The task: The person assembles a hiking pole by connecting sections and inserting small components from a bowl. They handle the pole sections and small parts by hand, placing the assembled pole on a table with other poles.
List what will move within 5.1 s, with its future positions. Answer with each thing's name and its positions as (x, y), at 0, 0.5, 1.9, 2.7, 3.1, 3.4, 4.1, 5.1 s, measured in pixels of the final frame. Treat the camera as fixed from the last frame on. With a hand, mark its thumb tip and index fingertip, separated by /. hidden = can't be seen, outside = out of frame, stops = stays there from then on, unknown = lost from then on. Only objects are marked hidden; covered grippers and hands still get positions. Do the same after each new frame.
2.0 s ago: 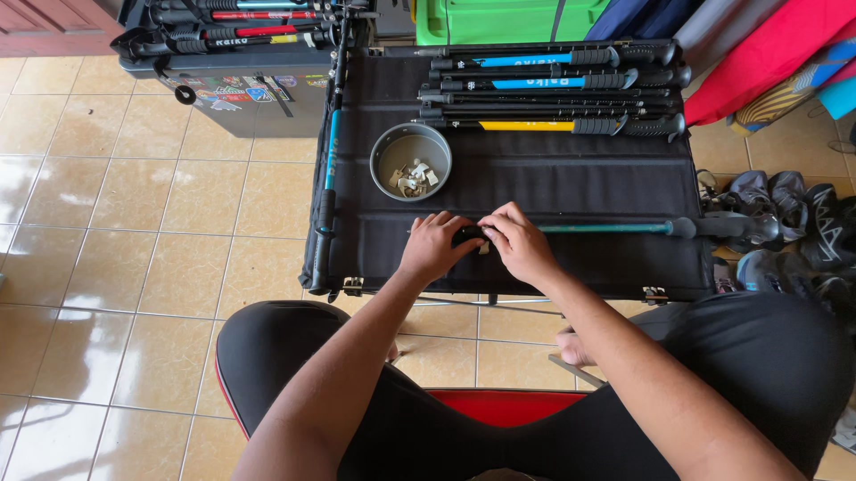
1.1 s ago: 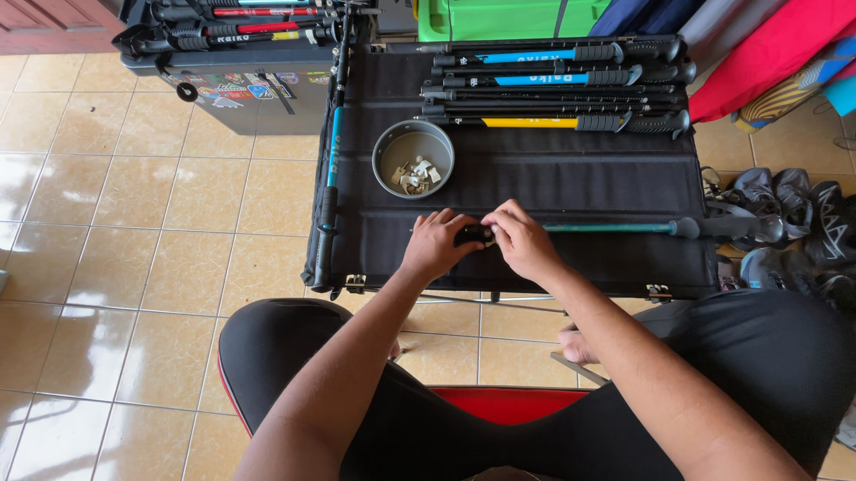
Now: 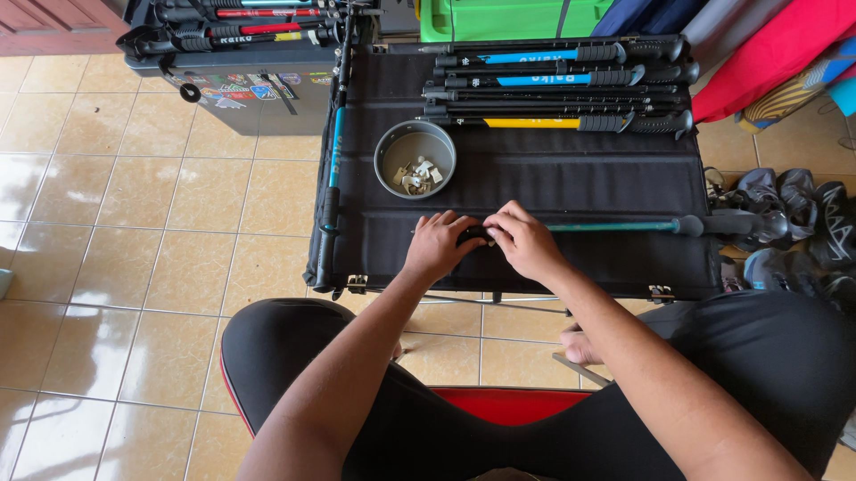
small beige component: hidden hidden hidden (494, 243) (494, 243) (494, 243) (495, 245) (417, 169)
right hand: (490, 230)/(485, 226) (492, 226)/(485, 220) (488, 236)/(482, 219) (467, 200)/(469, 189) (419, 161)/(420, 156) (441, 163)/(439, 160) (492, 248)/(503, 253) (417, 166)/(422, 173)

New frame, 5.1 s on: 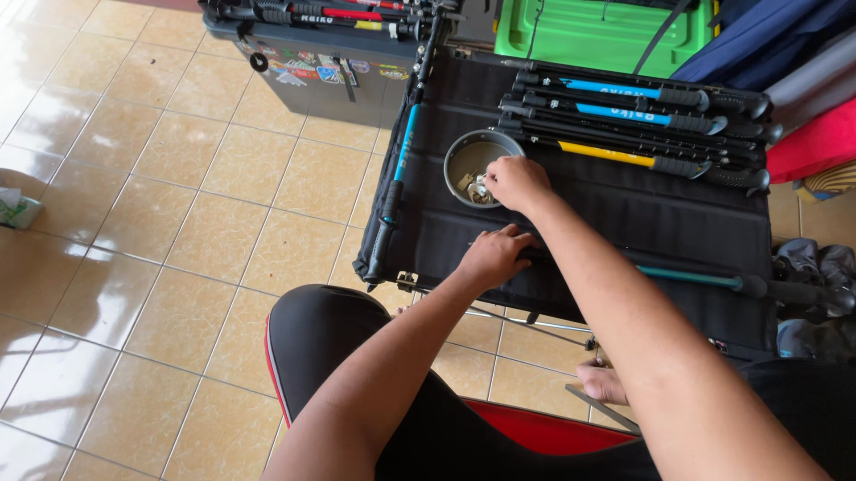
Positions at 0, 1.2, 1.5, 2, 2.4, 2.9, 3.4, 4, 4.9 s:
teal hiking pole upper section with grey handle: (693, 277) (727, 284) (727, 290) (741, 287) (737, 314) (739, 300) (749, 299) (744, 291) (727, 302)
left hand: (530, 265)/(532, 245) (553, 265)/(545, 253) (556, 260)/(545, 255) (555, 262)/(545, 259) (541, 265)/(544, 256) (532, 260)/(523, 271) (539, 261)/(540, 254) (537, 258)/(531, 263) (540, 256)/(525, 249)
right hand: (487, 175)/(490, 183) (559, 271)/(566, 252) (561, 270)/(574, 264) (563, 271)/(580, 267) (566, 269)/(585, 271) (559, 277)/(574, 272) (566, 270)/(582, 268) (565, 270)/(578, 266) (569, 266)/(573, 257)

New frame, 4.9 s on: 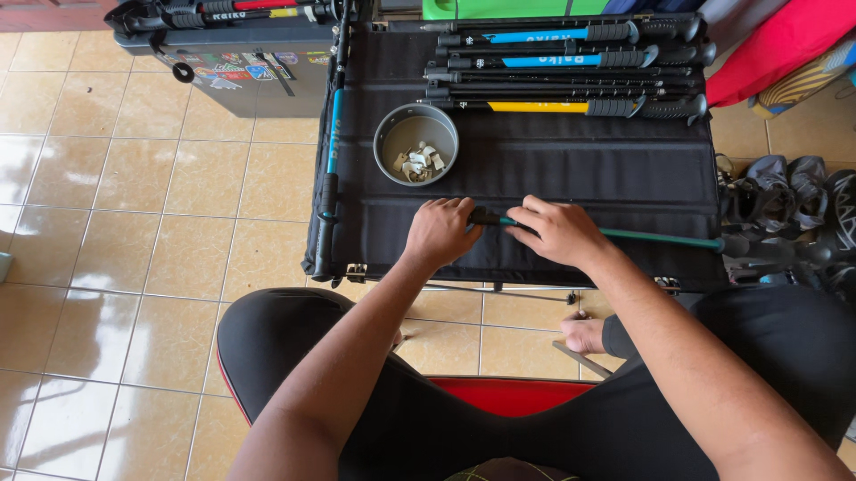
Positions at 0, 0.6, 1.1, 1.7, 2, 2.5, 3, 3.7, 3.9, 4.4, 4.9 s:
teal hiking pole upper section with grey handle: (666, 239) (669, 242) (671, 239) (671, 241) (672, 232) (674, 227) (677, 245) (685, 243) (688, 244) (689, 239) (668, 247)
left hand: (482, 225)/(467, 221) (488, 227)/(484, 214) (492, 228)/(490, 219) (492, 231)/(488, 227) (481, 228)/(478, 232) (477, 233)/(473, 243) (485, 229)/(478, 231) (490, 235)/(483, 239) (491, 242)/(481, 249) (495, 243)/(489, 239) (485, 239)/(484, 232)
right hand: (510, 230)/(512, 220) (501, 235)/(504, 216) (495, 244)/(501, 219) (499, 239)/(509, 227) (493, 243)/(503, 236) (488, 249)/(502, 237) (493, 241)/(500, 232) (496, 249)/(509, 245) (496, 253)/(513, 248) (501, 249)/(512, 244) (494, 252)/(514, 241)

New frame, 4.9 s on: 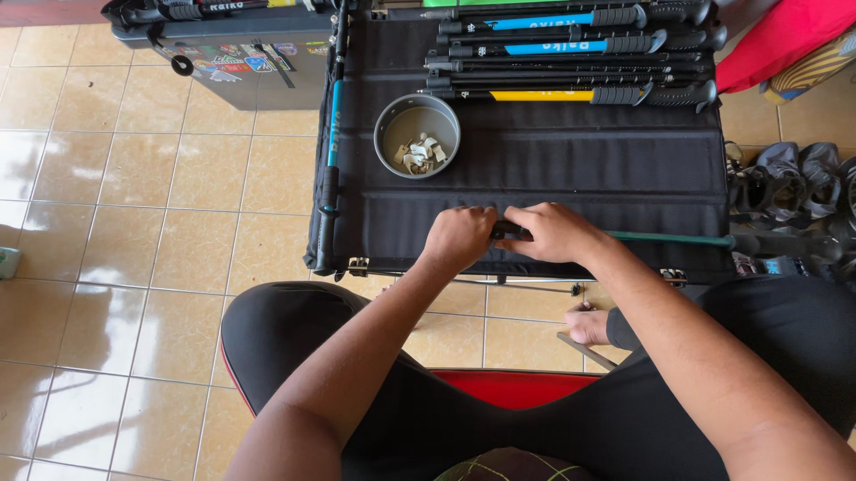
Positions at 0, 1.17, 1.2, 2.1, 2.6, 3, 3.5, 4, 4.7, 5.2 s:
teal hiking pole upper section with grey handle: (674, 239) (684, 226) (687, 226) (691, 220) (688, 224) (688, 222) (691, 220) (689, 220) (693, 221) (701, 220)
thin teal hiking pole lower section with tip: hidden (515, 217) (511, 215) (493, 210) (493, 209) (493, 209) (487, 204) (473, 203) (462, 201) (444, 194)
left hand: (488, 231)/(486, 225) (497, 221)/(496, 208) (494, 219)/(492, 207) (494, 218)/(488, 201) (481, 214)/(479, 202) (475, 215)/(474, 203) (460, 206)/(461, 199) (475, 211)/(481, 198) (484, 210)/(477, 196) (467, 203)/(458, 191)
right hand: (496, 245)/(517, 234) (520, 229)/(526, 215) (522, 228)/(529, 216) (528, 224)/(531, 213) (534, 234)/(534, 204) (527, 233)/(526, 199) (535, 224)/(537, 208) (534, 219)/(534, 212) (537, 219)/(538, 211) (546, 215)/(547, 207)

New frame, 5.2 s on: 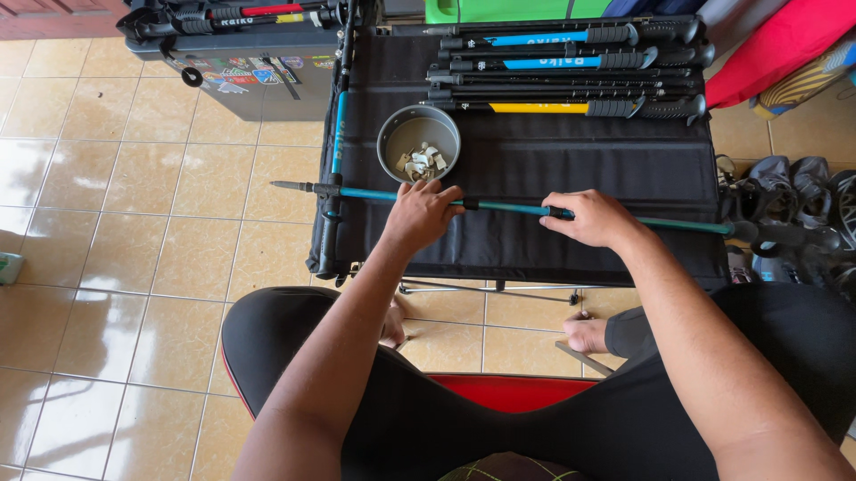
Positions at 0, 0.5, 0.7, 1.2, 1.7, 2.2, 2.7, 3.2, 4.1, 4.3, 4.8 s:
teal hiking pole upper section with grey handle: (693, 226) (701, 224) (698, 219) (670, 221) (674, 220) (679, 220) (679, 219) (667, 222) (684, 217) (675, 221) (652, 232)
thin teal hiking pole lower section with tip: (444, 200) (441, 201) (435, 205) (395, 207) (393, 208) (389, 207) (386, 209) (367, 220) (362, 223) (367, 221) (376, 227)
left hand: (467, 210)/(458, 198) (462, 208)/(454, 199) (468, 215)/(458, 203) (487, 222)/(480, 206) (489, 221)/(482, 208) (485, 219)/(477, 209) (489, 220)/(476, 212) (497, 226)/(493, 215) (466, 207)/(456, 202) (488, 220)/(478, 213) (493, 219)/(482, 214)
right hand: (543, 221)/(545, 214) (549, 220)/(556, 218) (541, 220)/(549, 217) (528, 227)/(525, 212) (526, 228)/(528, 212) (533, 224)/(533, 213) (530, 225)/(530, 215) (515, 230)/(523, 222) (564, 195)/(576, 186) (528, 209)/(538, 199) (504, 237)/(511, 227)

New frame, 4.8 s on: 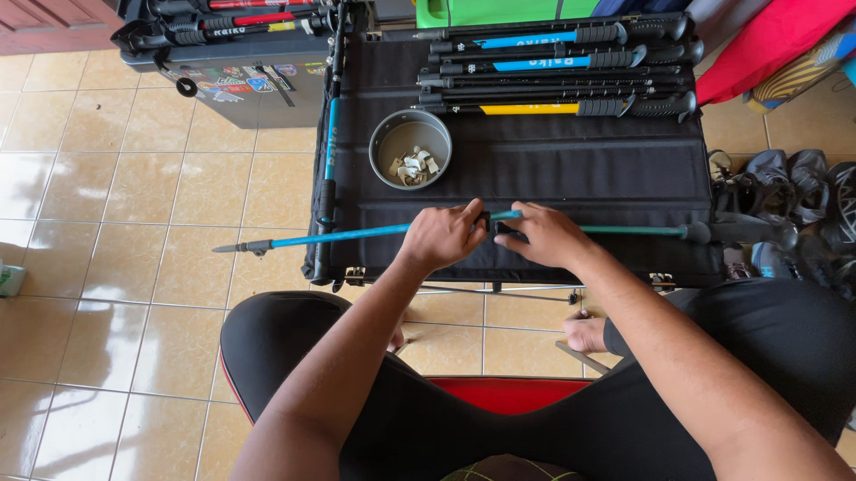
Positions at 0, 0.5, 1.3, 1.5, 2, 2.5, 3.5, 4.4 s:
teal hiking pole upper section with grey handle: (645, 231) (645, 231) (645, 231) (645, 231) (645, 231) (645, 231) (610, 194) (594, 198)
thin teal hiking pole lower section with tip: (369, 232) (379, 234) (526, 201) (533, 208) (575, 199) (581, 204) hidden (575, 193)
left hand: (485, 222)/(475, 217) (493, 225)/(481, 219) (468, 213)/(457, 203) (484, 215)/(470, 207) (468, 214)/(464, 204) (462, 224)/(460, 210) (457, 216)/(459, 179) (452, 212)/(460, 189)
right hand: (498, 239)/(504, 229) (511, 216)/(509, 217) (546, 202)/(552, 197) (525, 218)/(524, 197) (541, 212)/(546, 201) (558, 214)/(557, 209) (522, 208)/(509, 189) (566, 204)/(555, 194)

